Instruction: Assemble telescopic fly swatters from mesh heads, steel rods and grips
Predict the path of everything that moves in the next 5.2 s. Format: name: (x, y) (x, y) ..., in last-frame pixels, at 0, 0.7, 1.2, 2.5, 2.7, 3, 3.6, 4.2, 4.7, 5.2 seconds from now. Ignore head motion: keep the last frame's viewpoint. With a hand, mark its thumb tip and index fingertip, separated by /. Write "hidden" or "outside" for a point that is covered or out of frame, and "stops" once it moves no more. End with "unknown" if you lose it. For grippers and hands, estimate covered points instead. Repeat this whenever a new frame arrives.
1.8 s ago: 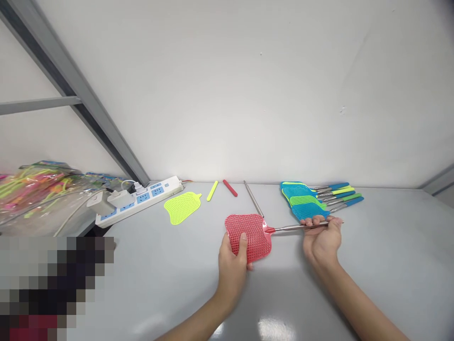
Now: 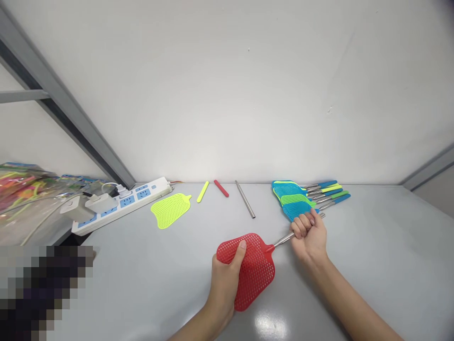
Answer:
red mesh swatter head: (248, 270) (248, 271) (246, 266) (244, 268) (242, 265) (241, 261) (236, 255) stops
steel telescopic rod: (298, 232) (300, 234) (299, 232) (295, 231) (294, 230) (294, 228) (292, 223) (292, 223) (292, 222) (291, 226)
left hand: (244, 244)/(245, 255) (245, 244)/(246, 252) (239, 241)/(248, 244) (242, 240)/(243, 251) (240, 236)/(245, 247) (236, 233)/(244, 242) (232, 228)/(238, 235) (231, 227)/(240, 232) (231, 227)/(240, 233) (231, 233)/(239, 238)
right hand: (311, 208)/(314, 225) (313, 211)/(315, 227) (313, 208)/(316, 225) (303, 209)/(308, 229) (303, 209)/(309, 229) (301, 207)/(308, 226) (296, 206)/(293, 219) (295, 206)/(293, 221) (294, 206)/(291, 221) (294, 209)/(293, 226)

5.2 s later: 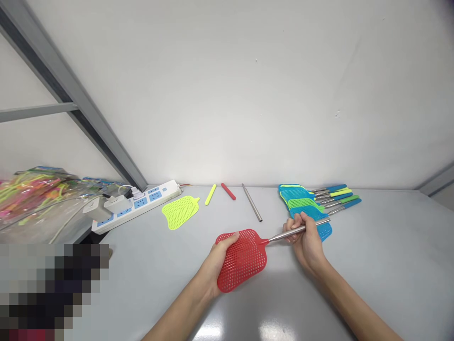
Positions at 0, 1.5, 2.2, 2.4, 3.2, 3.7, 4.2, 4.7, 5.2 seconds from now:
red mesh swatter head: (242, 259) (204, 225) (203, 227) (204, 231) (204, 232) (203, 235) (200, 241) (170, 245) (155, 247)
steel telescopic rod: (299, 229) (271, 235) (270, 236) (271, 236) (271, 234) (270, 234) (268, 236) (238, 213) (226, 214)
left hand: (239, 234)/(247, 240) (229, 224)/(238, 221) (233, 227)/(242, 226) (236, 229)/(245, 229) (239, 229)/(246, 228) (239, 229)/(247, 229) (245, 231)/(254, 232) (215, 219)/(224, 216) (201, 219)/(211, 217)
right hand: (302, 213)/(301, 230) (273, 228)/(257, 242) (273, 229)/(257, 252) (274, 228)/(258, 250) (273, 226)/(258, 248) (271, 226)/(254, 240) (269, 226)/(251, 241) (292, 205)/(279, 207) (236, 194)/(235, 193)

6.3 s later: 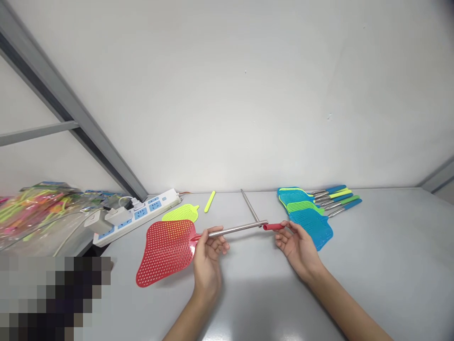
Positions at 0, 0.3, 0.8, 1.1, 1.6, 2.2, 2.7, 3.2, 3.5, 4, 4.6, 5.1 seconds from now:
red mesh swatter head: (167, 250) (164, 250) (160, 250) (160, 250) (166, 232) (162, 230) (159, 252) (162, 249) (161, 249) (165, 250) (171, 250) (180, 225)
steel telescopic rod: (235, 229) (235, 231) (234, 232) (234, 233) (234, 249) (229, 253) (230, 226) (231, 229) (231, 230) (233, 231) (238, 233) (241, 241)
red handle grip: (275, 226) (275, 229) (278, 227) (278, 228) (277, 238) (279, 243) (273, 231) (280, 223) (281, 223) (279, 225) (283, 227) (284, 255)
left hand: (207, 232)/(220, 229) (192, 235)/(216, 232) (191, 234)/(216, 231) (190, 234)/(215, 231) (194, 232)/(214, 224) (187, 232)/(208, 222) (187, 232)/(207, 226) (191, 231)/(209, 227) (191, 232)/(210, 228) (199, 231)/(211, 228) (196, 234)/(220, 229) (205, 233)/(219, 230)
right hand: (291, 222)/(286, 225) (291, 224)/(287, 227) (292, 224)/(287, 226) (292, 224)/(287, 226) (292, 224)/(284, 225) (285, 227)/(275, 222) (290, 226)/(282, 222) (300, 222)/(293, 219) (299, 222)/(293, 219) (299, 221)/(292, 219) (303, 219)/(300, 205) (301, 219)/(291, 217)

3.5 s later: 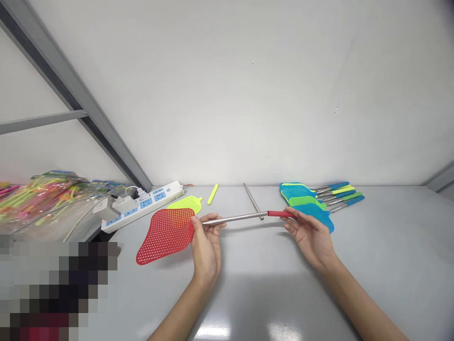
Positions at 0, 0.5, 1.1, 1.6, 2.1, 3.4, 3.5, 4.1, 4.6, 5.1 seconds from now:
red mesh swatter head: (167, 234) (171, 235) (176, 235) (185, 212) (186, 213) (191, 205) stops
steel telescopic rod: (234, 219) (236, 221) (241, 223) (244, 229) (243, 227) (245, 231) stops
red handle grip: (282, 214) (281, 216) (284, 219) (285, 243) (287, 238) (277, 249) stops
left hand: (195, 219)/(213, 216) (203, 219)/(214, 217) (200, 222)/(223, 218) (209, 221)/(222, 219) (210, 220)/(223, 218) (223, 220)/(232, 213) (224, 220)/(232, 213) (226, 220)/(234, 213) (226, 220)/(235, 216) (228, 220)/(238, 228)
right hand: (300, 213)/(295, 211) (301, 213)/(293, 211) (305, 211)/(302, 198) (303, 211)/(292, 209) (299, 211)/(287, 210) (270, 239)/(261, 250) stops

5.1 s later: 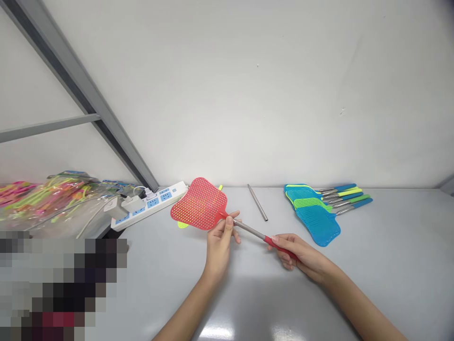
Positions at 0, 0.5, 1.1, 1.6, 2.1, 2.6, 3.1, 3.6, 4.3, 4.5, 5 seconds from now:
red mesh swatter head: (199, 204) (199, 205) (210, 211) (216, 219) (220, 221) (221, 221) (220, 221) (219, 220) (239, 224) (251, 241) (270, 270)
steel telescopic rod: (250, 230) (251, 230) (259, 229) (261, 233) (266, 235) (264, 235) (262, 233) (262, 227) (286, 220) (297, 228) (317, 246)
red handle grip: (282, 249) (283, 249) (293, 243) (294, 246) (298, 247) (296, 248) (296, 246) (300, 235) (317, 218) (331, 222) (348, 234)
left hand: (233, 220)/(242, 227) (230, 219)/(235, 223) (203, 210)/(206, 201) (217, 218)/(214, 208) (221, 220)/(218, 209) (220, 221)/(220, 212) (220, 220)/(221, 213) (217, 218)/(218, 211) (228, 215)/(236, 211) (246, 227)/(255, 224) (267, 251)/(278, 249)
right hand: (274, 237)/(269, 251) (275, 237)/(271, 251) (286, 236)/(280, 247) (286, 239)/(279, 251) (290, 239)/(283, 252) (288, 239)/(284, 252) (289, 230)/(284, 245) (305, 221)/(286, 227) (326, 206)/(317, 213) (331, 207)/(328, 222) (342, 219)/(347, 236)

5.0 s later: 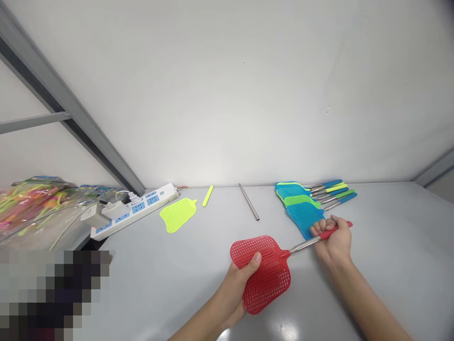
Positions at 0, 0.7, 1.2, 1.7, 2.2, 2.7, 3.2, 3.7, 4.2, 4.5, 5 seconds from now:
red mesh swatter head: (262, 272) (257, 270) (257, 273) (256, 272) (253, 264) (252, 261) (252, 259) (251, 259) (259, 262) stops
steel telescopic rod: (306, 244) (302, 244) (302, 246) (301, 246) (293, 233) (297, 235) (297, 234) (295, 232) (305, 238) (304, 238) (301, 237)
red handle grip: (336, 230) (335, 231) (334, 233) (333, 234) (319, 217) (328, 219) (329, 220) (327, 215) (340, 221) stops
left hand: (258, 253)/(269, 250) (253, 250)/(259, 251) (254, 250)/(258, 254) (253, 251)/(258, 253) (249, 246)/(256, 248) (250, 246)/(254, 248) (250, 243)/(254, 244) (248, 243)/(253, 242) (254, 245)/(261, 240) (254, 245)/(261, 240) (251, 243)/(258, 236)
right hand: (330, 216)/(335, 232) (328, 217)/(333, 234) (328, 220)/(331, 236) (327, 219)/(329, 236) (332, 205)/(316, 211) (339, 207)/(332, 216) (340, 209)/(333, 219) (340, 206)/(330, 216) (313, 210)/(308, 221) (305, 212)/(309, 223) (298, 213)/(303, 219)

